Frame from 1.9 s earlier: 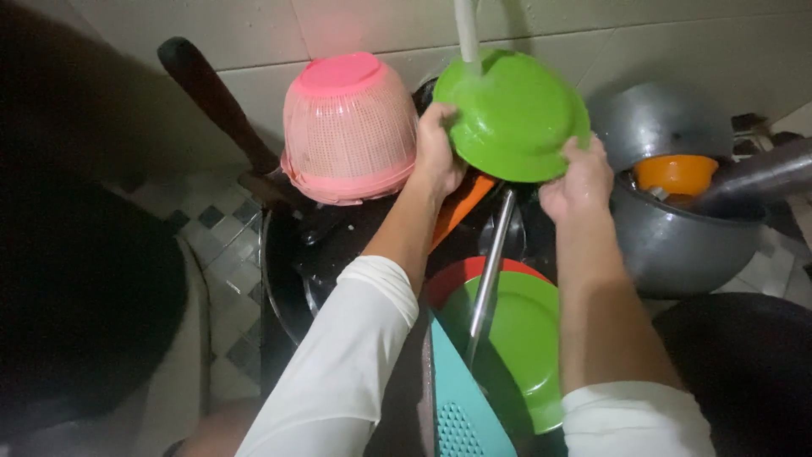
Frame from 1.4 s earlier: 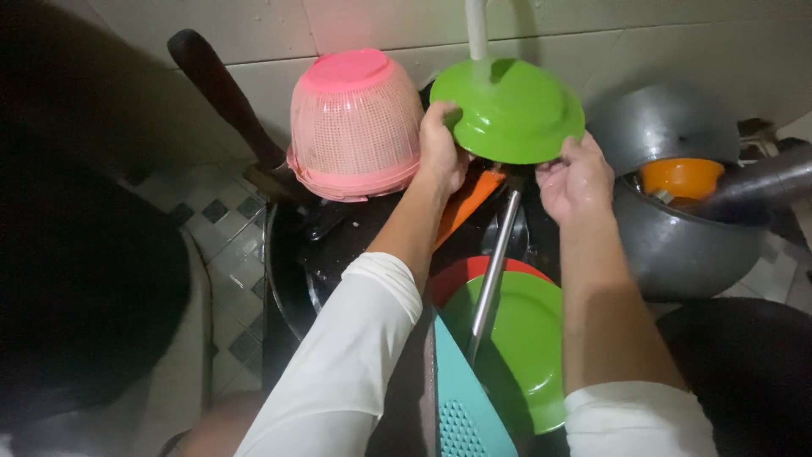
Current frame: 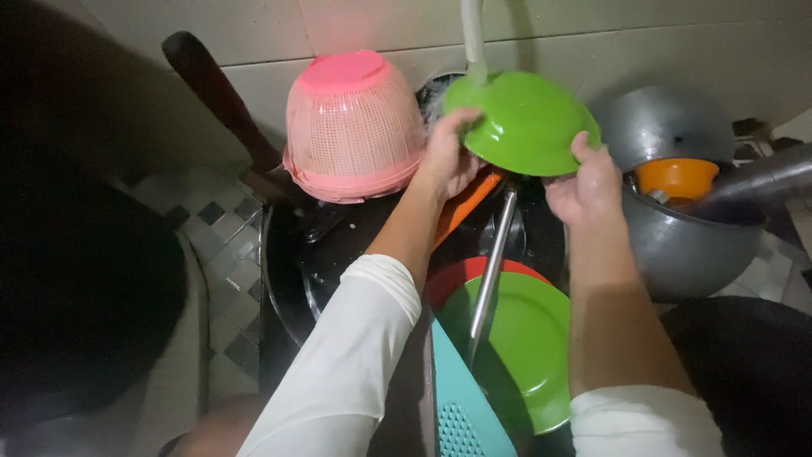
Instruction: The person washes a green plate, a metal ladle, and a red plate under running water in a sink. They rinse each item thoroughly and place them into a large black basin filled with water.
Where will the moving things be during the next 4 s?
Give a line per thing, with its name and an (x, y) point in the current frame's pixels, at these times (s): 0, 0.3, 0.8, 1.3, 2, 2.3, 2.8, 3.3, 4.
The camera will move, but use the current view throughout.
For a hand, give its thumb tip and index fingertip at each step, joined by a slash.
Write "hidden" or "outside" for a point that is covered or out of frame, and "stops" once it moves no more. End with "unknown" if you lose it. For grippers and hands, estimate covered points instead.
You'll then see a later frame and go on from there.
green plastic plate: (521, 122) (510, 95) (517, 106) (520, 117) (510, 126) (505, 118) (510, 126) (499, 122) (495, 114)
left hand: (485, 111)/(483, 103) (484, 110)/(475, 93) (475, 126)/(467, 109) (499, 120)/(489, 104) (461, 115)/(454, 96) (468, 114)/(468, 94) (470, 118)/(468, 106) (475, 103)/(478, 102) (459, 95)/(471, 101)
right hand: (586, 133)/(575, 127) (560, 135)/(558, 123) (576, 129)/(571, 118) (574, 138)/(571, 129) (578, 147)/(584, 132) (571, 147)/(570, 134) (571, 139)/(568, 132) (559, 137)/(557, 129) (566, 149)/(574, 134)

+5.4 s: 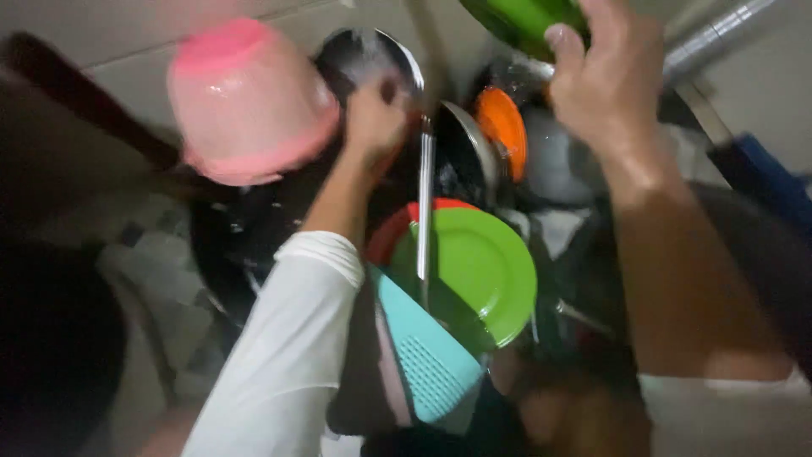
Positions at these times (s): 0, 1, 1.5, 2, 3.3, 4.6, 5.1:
green plastic plate: (523, 22) (635, 278) (626, 284) (619, 295) stops
green plastic plate: (464, 277) (464, 277) (464, 277) (464, 277) (548, 177) (373, 47) outside
flat orange plastic board: hidden hidden hidden (361, 213) (343, 170) (287, 187) (287, 187)
left hand: (402, 94)/(409, 90) (411, 105)/(406, 95) (410, 113)/(410, 98) (410, 171)/(395, 143) (416, 200)/(402, 174) (343, 68)/(329, 60) (391, 92)/(376, 85)
right hand: (554, 27)/(569, 5) (664, 309)/(657, 317) (653, 296)/(674, 285) (518, 277)/(539, 302) (616, 158)/(646, 147) (428, 83)/(441, 87) outside

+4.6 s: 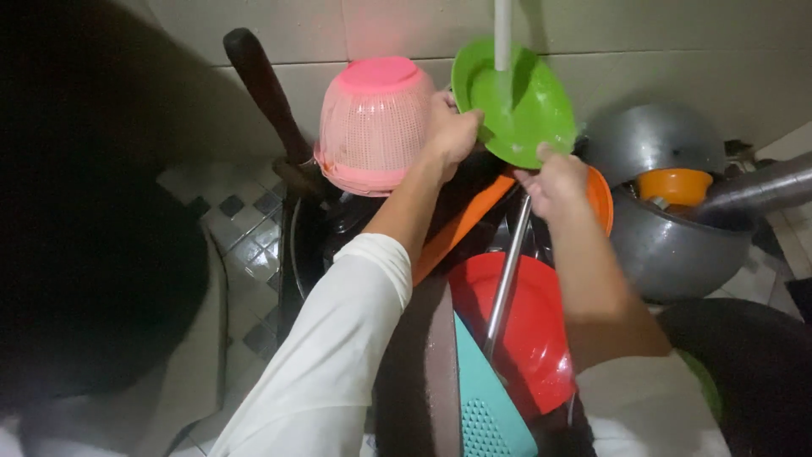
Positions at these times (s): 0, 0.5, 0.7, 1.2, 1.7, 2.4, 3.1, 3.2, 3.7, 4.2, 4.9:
green plastic plate: (514, 103) (634, 73) (614, 98) (527, 123) (552, 126) (525, 110) (502, 99) (503, 104) (511, 108) (519, 111) (519, 99)
left hand: (486, 115)/(472, 104) (514, 143)/(498, 133) (509, 114)/(511, 130) (491, 129)/(483, 117) (498, 130)/(469, 106) (479, 92)/(458, 98) (480, 98)/(472, 112) (469, 87)/(432, 97) (476, 91)/(448, 106) (476, 92)/(469, 99) (493, 105)/(480, 98)
right hand: (547, 145)/(555, 150) (680, 84)/(697, 79) (656, 132)/(657, 133) (579, 182)/(589, 154) (630, 141)/(632, 125) (597, 122)/(579, 113) (557, 124)/(545, 97) (560, 134)/(553, 110) (578, 136)/(564, 117) (574, 131)/(567, 116) (578, 133)/(574, 135)

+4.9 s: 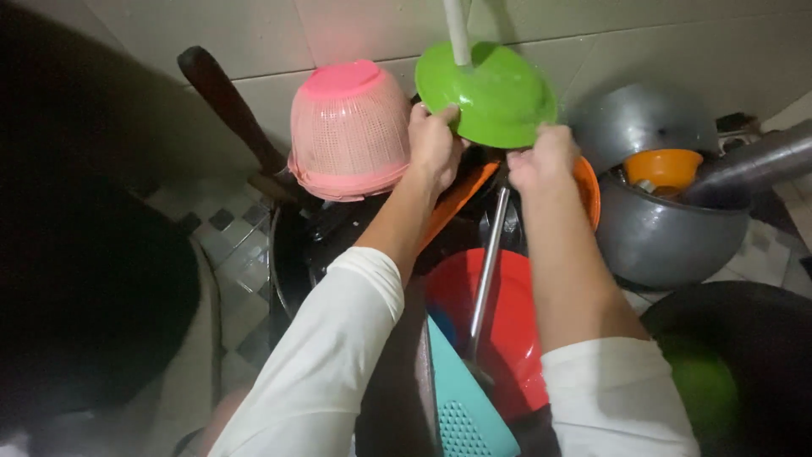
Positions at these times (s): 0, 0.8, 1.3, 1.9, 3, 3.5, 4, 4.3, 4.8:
green plastic plate: (486, 94) (484, 116) (493, 118) (498, 97) (481, 129) (482, 113) (481, 108) (493, 106) (495, 103)
left hand: (455, 103)/(443, 96) (438, 99)/(428, 103) (438, 103)/(437, 104) (452, 107)/(447, 106) (455, 127)/(448, 111) (448, 114)/(442, 104) (464, 123)/(456, 109) stops
right hand: (546, 123)/(545, 125) (545, 115)/(548, 122) (554, 127)/(551, 132) (558, 124)/(548, 122) (549, 135)/(542, 138) (532, 129)/(530, 130) (505, 142)/(529, 133) (535, 129)/(515, 128) (522, 133)/(516, 130)

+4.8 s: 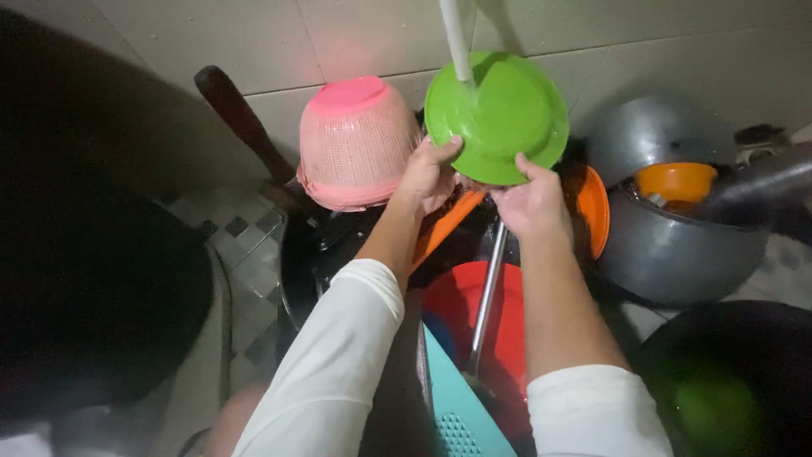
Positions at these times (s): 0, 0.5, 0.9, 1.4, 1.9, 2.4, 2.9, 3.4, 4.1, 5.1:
green plastic plate: (496, 117) (492, 116) (489, 135) (483, 126) (491, 146) (493, 140) (490, 133) (481, 132) (482, 132) (475, 132)
left hand: (465, 133)/(460, 119) (461, 125)/(463, 118) (454, 138)/(458, 124) (444, 123)/(450, 122) (448, 115)/(460, 122) (447, 126)/(438, 137) (439, 129)/(431, 121) (455, 160)/(448, 132) (479, 163)/(467, 130) (456, 149)/(446, 128)
right hand: (522, 147)/(518, 143) (514, 154)/(526, 138) (528, 148)/(522, 148) (533, 150)/(532, 139) (553, 126)/(534, 152) (544, 136)/(561, 166) (563, 131)/(602, 118) (455, 288)/(478, 240) (506, 177)/(502, 188) (522, 164)/(528, 159)

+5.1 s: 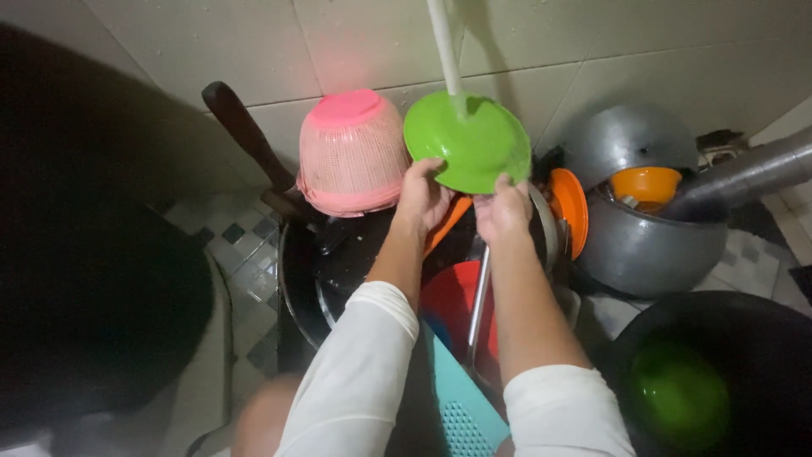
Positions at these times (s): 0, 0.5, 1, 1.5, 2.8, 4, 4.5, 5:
green plastic plate: (467, 141) (469, 141) (465, 132) (469, 128) (469, 144) (484, 133) (467, 128) (471, 135)
left hand: (450, 157)/(439, 137) (438, 154)/(430, 138) (452, 171)/(439, 138) (455, 161)/(447, 135) (442, 143)/(442, 135) (449, 157)/(447, 151) (436, 144)/(430, 131) (391, 129)/(439, 126)
right hand: (509, 170)/(515, 165) (510, 163)/(511, 163) (479, 166)/(498, 159) (485, 171)/(502, 168) (509, 170)/(513, 170) (515, 187)/(498, 164) (496, 196)/(512, 163) (505, 175)/(511, 156)

